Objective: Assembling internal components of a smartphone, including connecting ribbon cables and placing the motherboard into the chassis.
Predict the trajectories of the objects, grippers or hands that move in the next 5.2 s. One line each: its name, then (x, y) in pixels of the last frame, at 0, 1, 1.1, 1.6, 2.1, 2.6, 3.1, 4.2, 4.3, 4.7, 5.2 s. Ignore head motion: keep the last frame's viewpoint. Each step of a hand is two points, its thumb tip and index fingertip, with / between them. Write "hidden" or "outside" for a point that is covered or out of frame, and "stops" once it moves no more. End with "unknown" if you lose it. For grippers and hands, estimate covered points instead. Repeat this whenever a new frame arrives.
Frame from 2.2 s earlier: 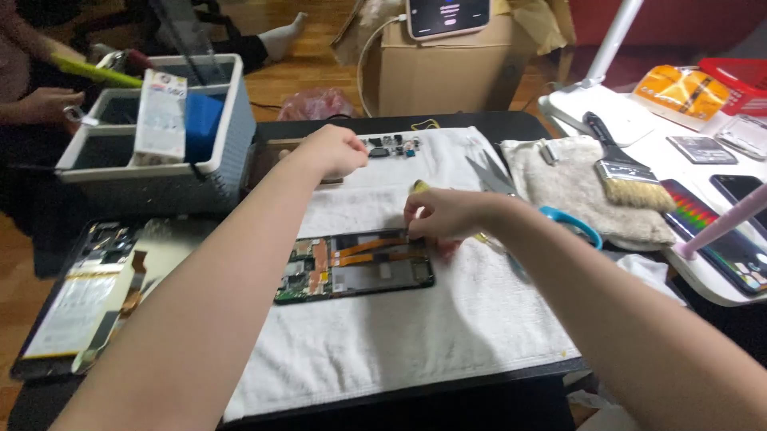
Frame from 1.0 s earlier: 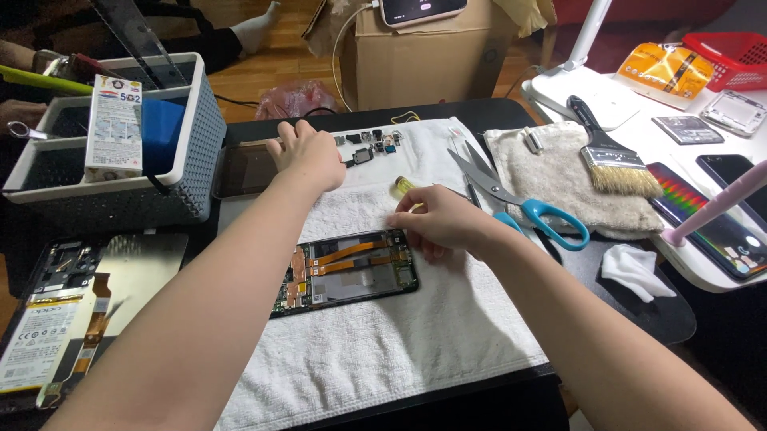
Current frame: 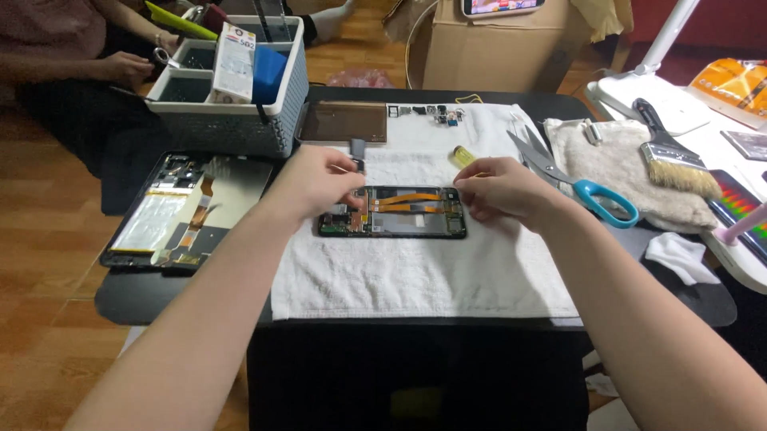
small black speaker module: (358, 154) (455, 192) (454, 193) (469, 186) (463, 199) (453, 201) (450, 202) (447, 208) stops
left hand: (364, 183)/(359, 169) (446, 185)/(448, 168) (445, 186)/(447, 169) (428, 190)/(438, 180) (427, 195)/(437, 187) (423, 196)/(437, 186) (428, 197)/(437, 175) (452, 220)/(447, 166) (452, 219)/(446, 168) (455, 215)/(439, 185) (455, 214)/(445, 210)
right hand: (459, 188)/(457, 187) (454, 215)/(457, 205) (455, 215)/(456, 206) (464, 192)/(464, 199) (471, 212)/(458, 213) (460, 211)/(444, 205) (455, 214)/(448, 211) (456, 212)/(466, 197) (455, 212)/(451, 183) (454, 216)/(447, 193) (454, 215)/(449, 189)

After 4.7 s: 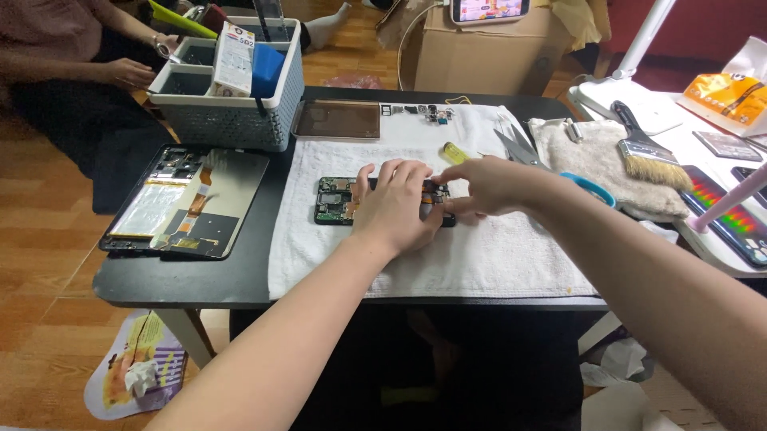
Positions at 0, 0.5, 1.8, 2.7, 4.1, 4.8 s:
left hand: (446, 203)/(431, 176) (446, 202)/(437, 200) (448, 212)/(437, 200) (449, 211)/(435, 201) (307, 131)/(311, 139) (310, 128)/(319, 112)
right hand: (445, 205)/(438, 185) (445, 203)/(440, 181) (457, 214)/(438, 185) stops

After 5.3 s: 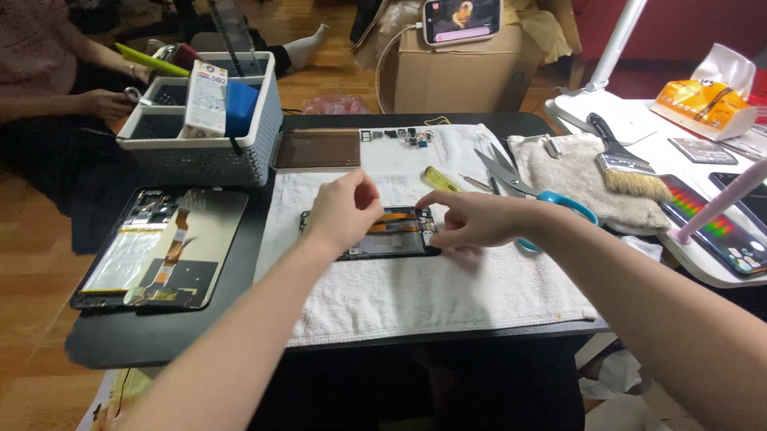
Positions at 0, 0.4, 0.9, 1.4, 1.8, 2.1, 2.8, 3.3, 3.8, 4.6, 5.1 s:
thin metal precision screwdriver: (479, 186) (479, 186) (469, 181) (405, 210) (411, 214) (412, 210) (415, 212) (415, 214) (412, 212) (411, 215) (407, 217)
left hand: (378, 206)/(374, 203) (379, 214)/(383, 212) (381, 207)/(380, 211) (391, 210)/(383, 213) (392, 220)/(391, 221) (392, 219)/(390, 220) (392, 219)/(388, 220) (388, 217)/(383, 222) (380, 215)/(382, 220) (394, 215)/(385, 219) (392, 214)/(384, 220)
right hand: (438, 242)/(424, 216) (466, 182)/(468, 167) (475, 180)/(481, 178) (415, 188)/(410, 191) (420, 187)/(411, 198) (399, 202)/(402, 201) (409, 199)/(405, 205) (400, 200)/(400, 215) (400, 195)/(405, 218) (403, 196)/(399, 215) (399, 201)/(396, 211)

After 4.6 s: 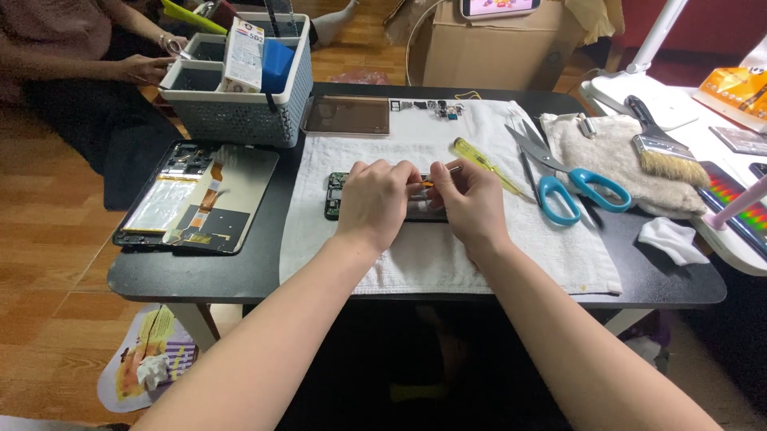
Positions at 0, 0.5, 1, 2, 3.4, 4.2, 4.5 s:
left hand: (422, 184)/(412, 188) (420, 182)/(411, 188) (419, 184)/(415, 190) (449, 183)/(430, 167) (468, 209)/(446, 170) stops
right hand: (434, 162)/(428, 182) (430, 167)/(426, 178) (434, 165)/(428, 178) (448, 154)/(449, 166) (448, 169)/(449, 177) stops

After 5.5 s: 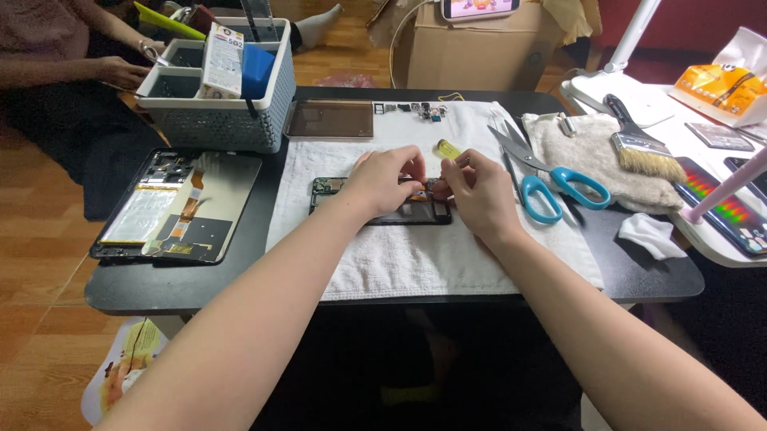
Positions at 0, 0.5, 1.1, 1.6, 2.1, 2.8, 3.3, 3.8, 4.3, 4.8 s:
thin metal precision screwdriver: (457, 171) (459, 172) (458, 171) (459, 171) (458, 171) (455, 169) (436, 170) (439, 170) (437, 164) (448, 161)
left hand: (421, 185)/(422, 179) (424, 189)/(421, 189) (407, 181)/(405, 181) (420, 190)/(416, 192) (412, 182)/(414, 186) (406, 188)/(404, 169) (409, 180)/(395, 156) (410, 177)/(396, 162) (403, 173)/(392, 167) (423, 183)/(411, 158)
right hand: (444, 160)/(444, 176) (442, 161)/(440, 176) (443, 160)/(441, 175) (444, 159)/(441, 174) (444, 158)/(442, 176) (444, 160)/(440, 173) (439, 151)/(432, 167) (437, 152)/(430, 166) (428, 151)/(420, 169) (437, 150)/(439, 164)

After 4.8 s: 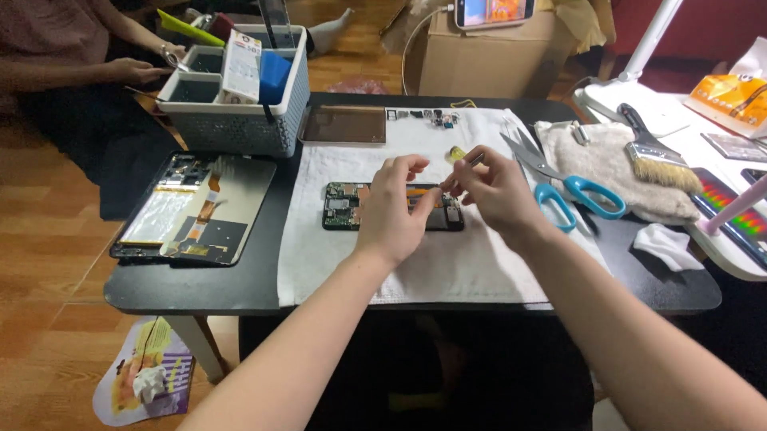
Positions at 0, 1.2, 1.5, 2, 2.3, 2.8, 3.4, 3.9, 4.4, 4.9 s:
left hand: (436, 191)/(425, 166) (457, 213)/(440, 181) (457, 214)/(442, 181) (458, 214)/(440, 178) (459, 214)/(441, 179) (456, 214)/(442, 180) (435, 202)/(441, 190) (438, 197)/(442, 192) (438, 195)/(440, 192) (440, 192)/(441, 200)
right hand: (452, 159)/(453, 173) (446, 177)/(448, 181) (443, 177)/(445, 183) (444, 179)/(444, 184) (443, 181)/(443, 185) (446, 176)/(445, 182) (456, 163)/(456, 173) (451, 163)/(450, 173) stops

